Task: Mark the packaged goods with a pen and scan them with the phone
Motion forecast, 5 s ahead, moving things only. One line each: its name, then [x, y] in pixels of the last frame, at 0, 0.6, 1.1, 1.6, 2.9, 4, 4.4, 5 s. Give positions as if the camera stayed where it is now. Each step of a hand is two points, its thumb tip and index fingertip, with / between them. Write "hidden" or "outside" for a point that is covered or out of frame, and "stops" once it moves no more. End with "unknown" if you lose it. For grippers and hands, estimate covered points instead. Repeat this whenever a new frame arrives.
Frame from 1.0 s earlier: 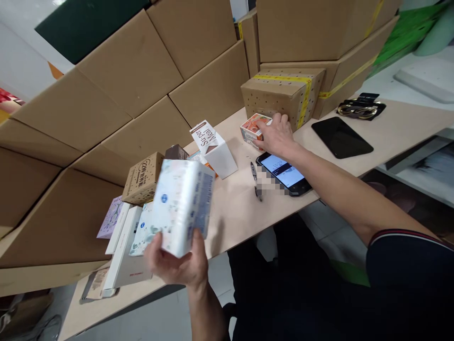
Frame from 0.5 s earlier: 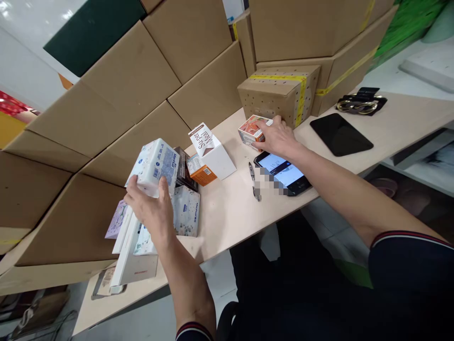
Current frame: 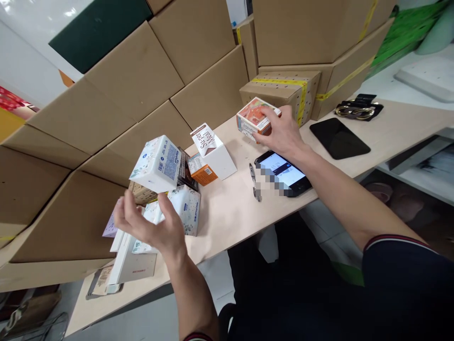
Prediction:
small orange and green printed box: [257, 119] [225, 206] [223, 199] [222, 200] [226, 206] [225, 212] [224, 213] [222, 207]
left hand: [168, 197]/[132, 191] [205, 212]/[207, 198] [212, 220]/[207, 208] [210, 216]/[206, 205] [210, 223]/[206, 214] [244, 224]/[215, 199] [241, 224]/[218, 206] [233, 222]/[231, 216]
right hand: [255, 137]/[261, 112] [242, 217]/[227, 197] [243, 212]/[234, 195] [239, 216]/[235, 191] [245, 213]/[241, 196] [251, 204]/[244, 198] [254, 180]/[252, 182] [248, 182]/[243, 179]

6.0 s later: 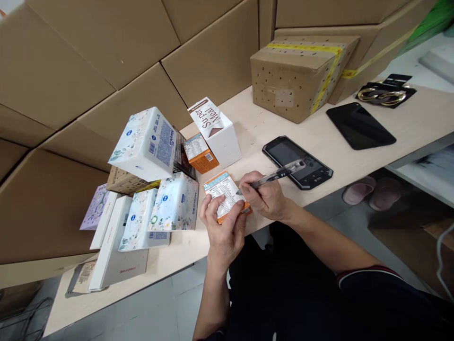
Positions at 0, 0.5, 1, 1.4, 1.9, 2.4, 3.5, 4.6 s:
small orange and green printed box: [226, 195] [226, 195] [226, 195] [227, 197] [228, 199] [228, 200] [226, 198] [274, 138]
clear and black pen: [271, 177] [270, 177] [270, 176] [270, 181] [252, 184] [255, 187] [259, 187] [259, 187]
left hand: [237, 214]/[241, 203] [237, 213]/[241, 203] [238, 213]/[241, 204] [239, 215]/[239, 205] [239, 216]/[220, 202] [234, 217]/[220, 203] [230, 219]/[212, 204] [222, 227]/[210, 219]
right hand: [242, 187]/[240, 194] [242, 187]/[241, 194] [244, 186]/[242, 194] [255, 172]/[247, 166] [253, 181]/[243, 176] [256, 180]/[243, 177] [242, 218]/[239, 190] [271, 161]/[291, 118]

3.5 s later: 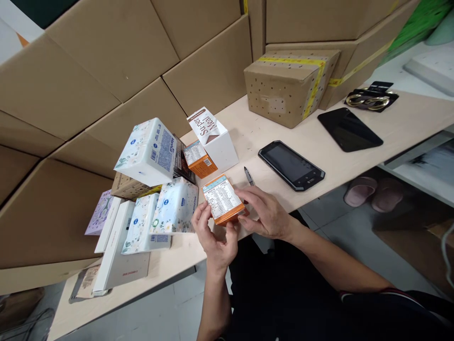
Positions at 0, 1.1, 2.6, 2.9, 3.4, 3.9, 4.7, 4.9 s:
small orange and green printed box: [223, 200] [263, 144] [237, 133] stops
clear and black pen: [249, 177] [249, 177] [249, 177] [249, 177] hidden hidden [274, 155] [307, 146]
dotted cardboard box with yellow tape: [289, 87] [289, 87] [289, 85] [313, 37] [225, 195] [228, 208] [226, 205] [229, 209]
left hand: [228, 220]/[209, 206] [220, 228]/[208, 219] [230, 220]/[236, 210] [219, 223]/[213, 214] [192, 268]/[174, 269] [197, 251]/[178, 249] [177, 253]/[174, 223] [182, 268]/[173, 244]
right hand: [238, 218]/[234, 192] [263, 164]/[277, 126] [288, 96]/[318, 55] [376, 113]/outside [276, 213]/[260, 161] [270, 159]/[264, 156] [283, 165]/[285, 176] [297, 166]/[287, 174]

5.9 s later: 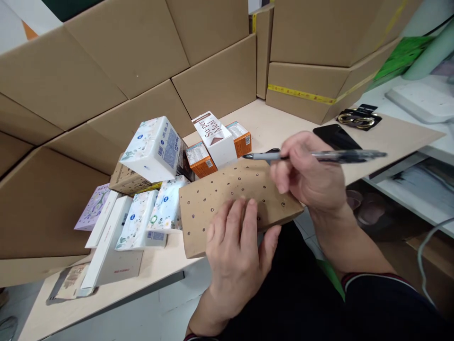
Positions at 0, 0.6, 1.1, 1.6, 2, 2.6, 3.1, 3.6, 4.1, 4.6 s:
clear and black pen: [316, 156] [280, 159] [275, 161] [273, 163] [314, 160] hidden hidden hidden hidden hidden
dotted cardboard box with yellow tape: [238, 203] [235, 201] [234, 201] [234, 202] [237, 199] [237, 196] [236, 197] [236, 198] [218, 200] [218, 200]
rugged black phone: [290, 162] [290, 162] [290, 162] [290, 162] [289, 164] [287, 165] [285, 169] [315, 166] [259, 190] [258, 187]
left hand: [271, 227]/[254, 203] [275, 217]/[249, 191] [276, 218]/[250, 191] [275, 217]/[251, 191] [273, 218]/[250, 191] [267, 213]/[249, 190] [268, 211]/[248, 189] [251, 220]/[246, 198] [249, 210]/[215, 183] [243, 208]/[217, 180]
right hand: [295, 144]/[281, 155] [240, 168]/[243, 173] [241, 168]/[245, 174] [241, 168]/[245, 174] [273, 143]/[269, 149] [273, 181]/[263, 176] [286, 184]/[298, 160] [306, 198]/[339, 162] [254, 222]/[275, 192] [254, 223]/[276, 192]

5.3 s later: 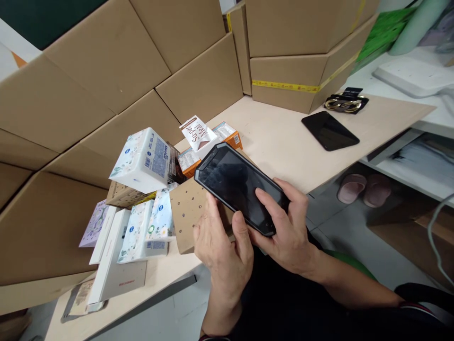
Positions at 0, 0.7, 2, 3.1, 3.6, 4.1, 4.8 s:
dotted cardboard box with yellow tape: [204, 206] [204, 206] [223, 198] [220, 225] [246, 227] [258, 61] [242, 101]
rugged black phone: [241, 189] [242, 190] [286, 161] [277, 164] stops
left hand: [236, 216]/[211, 194] [234, 214]/[210, 192] [237, 213]/[214, 192] [159, 253]/[160, 234] [148, 260]/[147, 235] [225, 211]/[217, 197] [233, 212]/[229, 199]
right hand: [245, 223]/[258, 190] [245, 222]/[260, 191] [282, 176]/[295, 153] [288, 298]/[272, 203] [292, 249]/[321, 177] [275, 99]/[335, 25] [224, 143]/[218, 143]

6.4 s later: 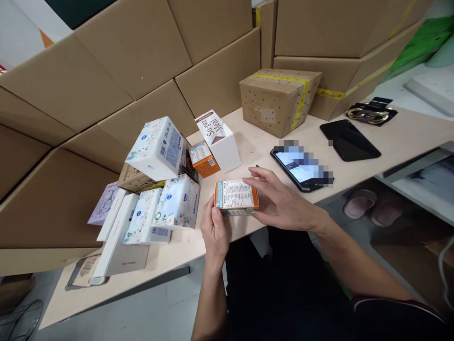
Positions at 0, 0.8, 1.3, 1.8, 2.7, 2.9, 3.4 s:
small orange and green printed box: [236, 197] [238, 195] [228, 191] [229, 194] [235, 197] [237, 201] [236, 202]
clear and black pen: [271, 184] [271, 184] [271, 184] [271, 184] [278, 174] [284, 174] [247, 172]
left hand: [215, 208]/[217, 193] [217, 208]/[217, 199] [222, 209]/[208, 196] [221, 210]/[218, 199] [251, 214]/[240, 197] [246, 222]/[245, 208] [240, 218]/[242, 211]
right hand: [255, 211]/[244, 183] [255, 205]/[251, 185] [252, 205]/[250, 179] [250, 214]/[243, 198] [282, 175]/[272, 175] [281, 180]/[282, 172] [235, 173]/[230, 170]

